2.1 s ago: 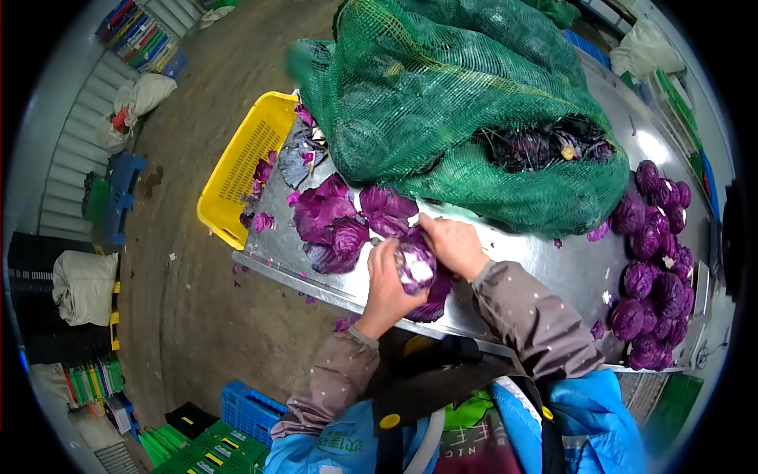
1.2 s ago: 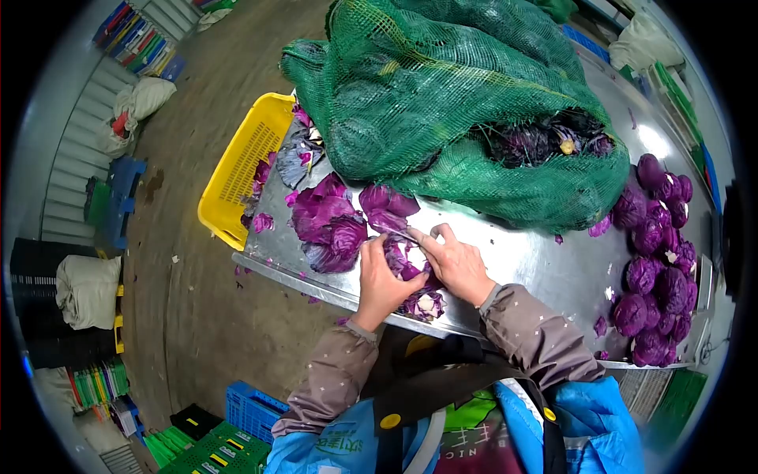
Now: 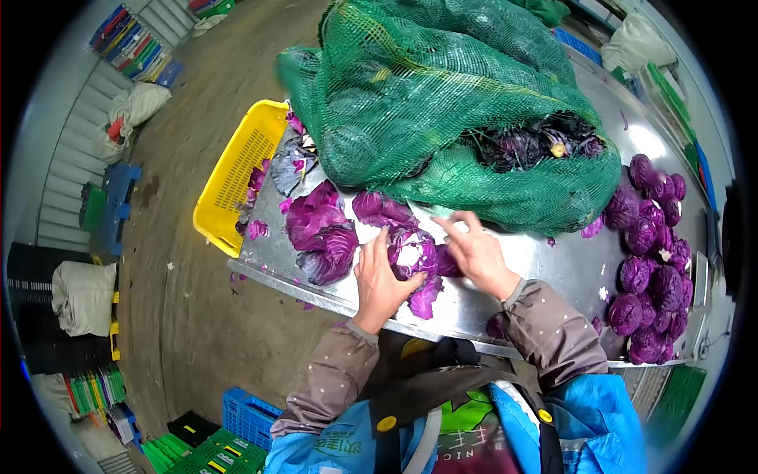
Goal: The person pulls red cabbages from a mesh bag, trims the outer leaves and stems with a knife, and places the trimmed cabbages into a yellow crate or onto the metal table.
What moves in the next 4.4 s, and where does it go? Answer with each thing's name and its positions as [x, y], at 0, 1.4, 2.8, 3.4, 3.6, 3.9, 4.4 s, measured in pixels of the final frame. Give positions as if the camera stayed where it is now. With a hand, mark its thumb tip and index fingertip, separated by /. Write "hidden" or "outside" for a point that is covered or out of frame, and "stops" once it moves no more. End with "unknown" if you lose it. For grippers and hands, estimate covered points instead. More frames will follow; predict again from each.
bright purple cabbage: [410, 255] [406, 264] [418, 262] [421, 260] [417, 270] [418, 271] [412, 282]
curved knife: [436, 219] [396, 230] [412, 215] [416, 215] [425, 213] [411, 223] [414, 236]
left hand: [421, 275]/[386, 230] [417, 284]/[389, 241] [436, 288]/[407, 241] [438, 282]/[407, 237] [432, 291]/[400, 246] [430, 291]/[414, 243] [421, 304]/[411, 259]
right hand: [447, 244]/[439, 218] [415, 245]/[414, 228] [434, 236]/[425, 215] [439, 234]/[431, 214] [429, 236]/[433, 218] [427, 240]/[432, 228] [425, 265]/[436, 234]

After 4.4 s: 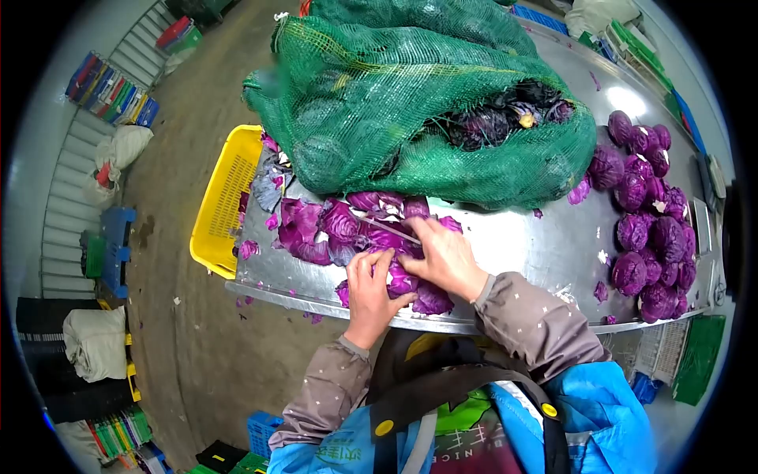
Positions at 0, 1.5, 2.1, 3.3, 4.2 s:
bright purple cabbage: [398, 275] [356, 278] [348, 279] [348, 276] [354, 271]
curved knife: [391, 230] [399, 213] [359, 265] [417, 230] [360, 256]
left hand: [411, 296]/[392, 252] [370, 299]/[340, 259] [367, 301]/[339, 253] [359, 293]/[328, 254] [310, 262]/[354, 257]
right hand: [407, 256]/[413, 224] [394, 244]/[408, 234] [380, 285]/[367, 259] [414, 250]/[415, 232] [378, 292]/[382, 248]

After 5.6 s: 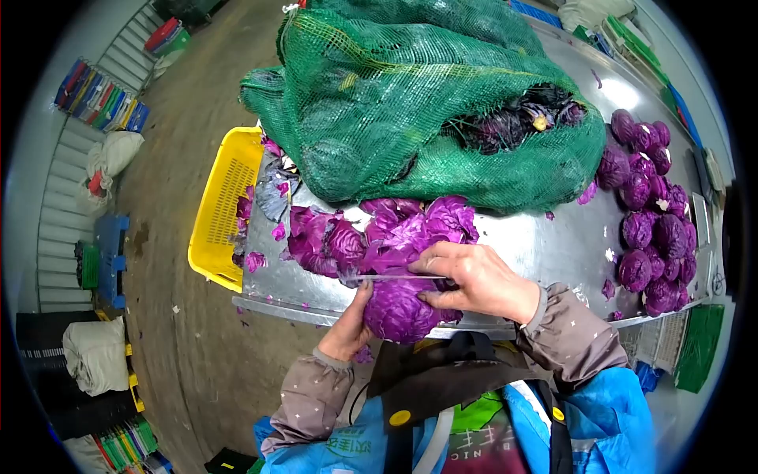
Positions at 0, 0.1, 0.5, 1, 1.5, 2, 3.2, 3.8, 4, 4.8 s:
bright purple cabbage: [400, 308] [406, 313] [424, 325] [473, 301] [600, 218] [620, 141] [613, 127] stops
curved knife: [405, 277] [407, 306] [467, 194] [551, 252] [641, 243] [614, 285] [579, 262] [580, 292] [599, 272] [592, 263]
clear wrapper with red label: [574, 306] [574, 306] [574, 306] [574, 306] [574, 306] [574, 306] [565, 295] [541, 283] [545, 284] [572, 288]
left hand: [367, 277]/[391, 273] [382, 282]/[402, 282] [407, 297]/[417, 291] [487, 275]/[487, 265] [630, 204]/[614, 198] [643, 151]/[623, 130] [562, 296]/[555, 288] [535, 279]/[532, 275] [537, 275]/[536, 275] [553, 291]/[550, 286]
right hand: [435, 302]/[417, 265] [443, 308]/[431, 280] [479, 241]/[480, 217] [541, 267]/[546, 249] [634, 257]/[630, 254] [612, 301]/[611, 293] [576, 284]/[573, 285] [576, 320]/[578, 299] [587, 300]/[585, 287] [585, 288]/[583, 281]

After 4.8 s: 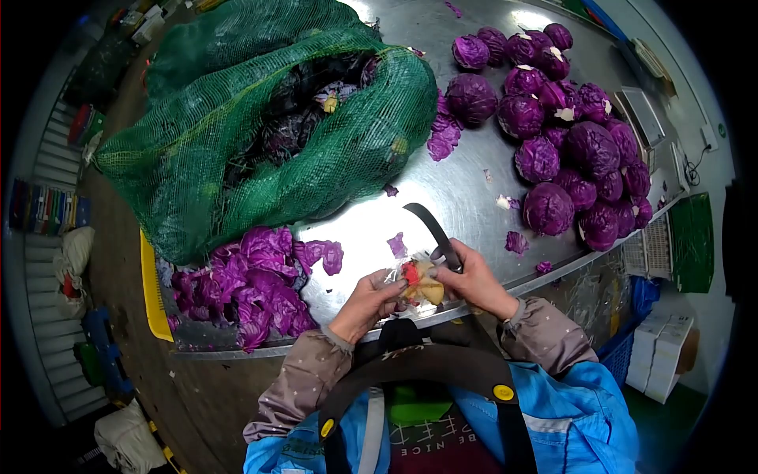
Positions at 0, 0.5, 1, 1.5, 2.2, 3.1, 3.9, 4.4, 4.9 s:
dark red cabbage: hidden hidden hidden hidden hidden [193, 209] [205, 195] [303, 302] [222, 309]
curved knife: [439, 236] [472, 228] [469, 229] [493, 222] [490, 209] [302, 212] [227, 173] [314, 257] [252, 287]
round golden pastry: [424, 283] [477, 411] [496, 390] [514, 365] [430, 306] [379, 308] hidden hidden hidden
clear wrapper with red label: [411, 276] [463, 401] [492, 399] [516, 359] [437, 304] [379, 307] hidden hidden hidden
open green mesh bag: [272, 136] [272, 136] [272, 136] [272, 136] [272, 136] [225, 148] [245, 145] stops
pile of purple cabbage leaves: [245, 284] [245, 284] [245, 284] [245, 284] [245, 284] [245, 284] [245, 284] [245, 284] [169, 292]
left hand: [399, 282]/[403, 274] [421, 432]/[463, 369] [455, 460]/[515, 380] [492, 376]/[519, 318] [435, 289]/[431, 256] [160, 194]/[161, 196] [216, 228]/[196, 190] [297, 304]/[303, 279] [239, 327]/[197, 302]
right hand: [433, 271]/[435, 260] [458, 258]/[457, 259] [458, 257]/[456, 257] [483, 250]/[481, 249] [478, 243]/[480, 247] [306, 239]/[309, 234] [218, 199]/[229, 181] [308, 294]/[320, 267] [280, 312]/[267, 296]

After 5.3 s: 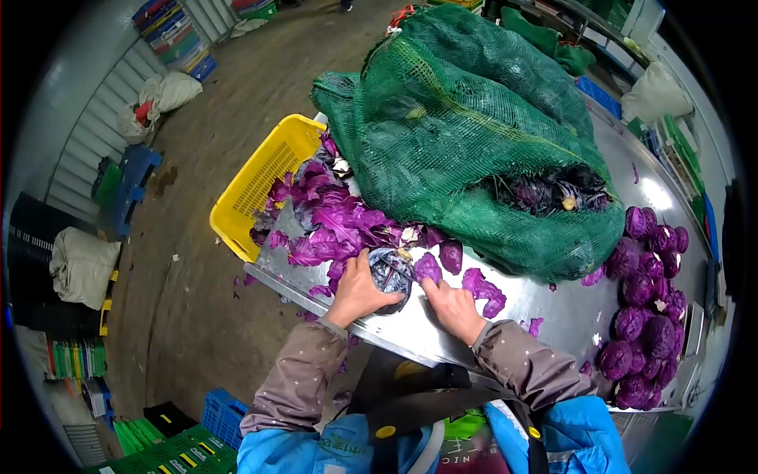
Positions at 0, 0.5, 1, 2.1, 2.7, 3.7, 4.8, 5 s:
dark red cabbage: [390, 277] [403, 277] [377, 301] [371, 291] [377, 294] [368, 289] [379, 283] [383, 289]
curved knife: [413, 267] [411, 252] [406, 256] [384, 251] [395, 262] [421, 240] [370, 257] [396, 238]
left hand: [399, 298]/[361, 249] [411, 299]/[378, 252] [385, 327]/[359, 275] [349, 281]/[324, 243] [391, 316]/[354, 277] [374, 308]/[354, 261] [397, 297]/[360, 263] [396, 310]/[367, 271]
right hand: [432, 295]/[428, 283] [430, 274]/[428, 265] [424, 279]/[421, 264] [395, 278]/[392, 270] [408, 287]/[402, 272] [414, 262]/[419, 259] [396, 269]/[382, 247] [405, 258]/[408, 245]

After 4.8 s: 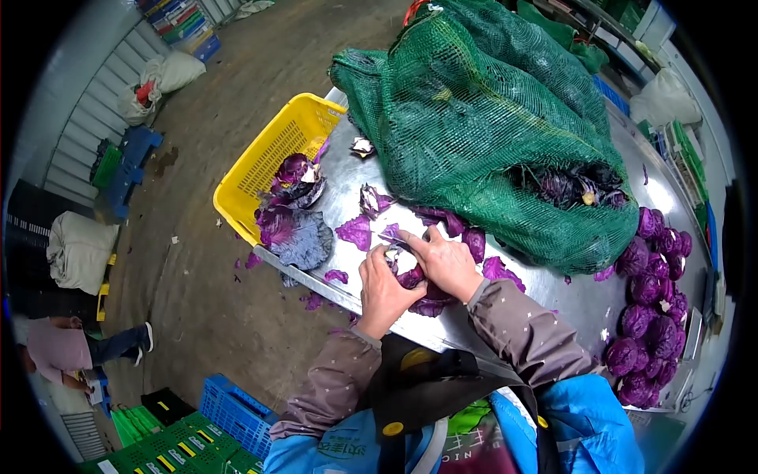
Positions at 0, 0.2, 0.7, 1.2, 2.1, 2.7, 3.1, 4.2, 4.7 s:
dark red cabbage: [405, 269] [410, 275] [397, 278] [400, 275] [414, 267] [404, 266] [403, 267] [406, 279] [400, 284]
curved knife: [396, 242] [420, 222] [448, 247] [405, 264] [421, 225] [453, 240] [398, 247] [411, 230] [435, 252]
left hand: [422, 284]/[384, 248] [421, 298]/[393, 256] [408, 287]/[374, 256] [417, 289]/[376, 257] [421, 281]/[397, 246] [416, 282]/[382, 245] [418, 280]/[381, 246] [422, 293]/[395, 259] [419, 298]/[385, 268]
right hand: [422, 255]/[409, 231] [429, 244]/[432, 230] [444, 273]/[450, 269] [434, 284]/[414, 263] [433, 245]/[441, 243] [459, 268]/[456, 248] [437, 267]/[411, 248] [424, 260]/[433, 252] [428, 279]/[446, 259]

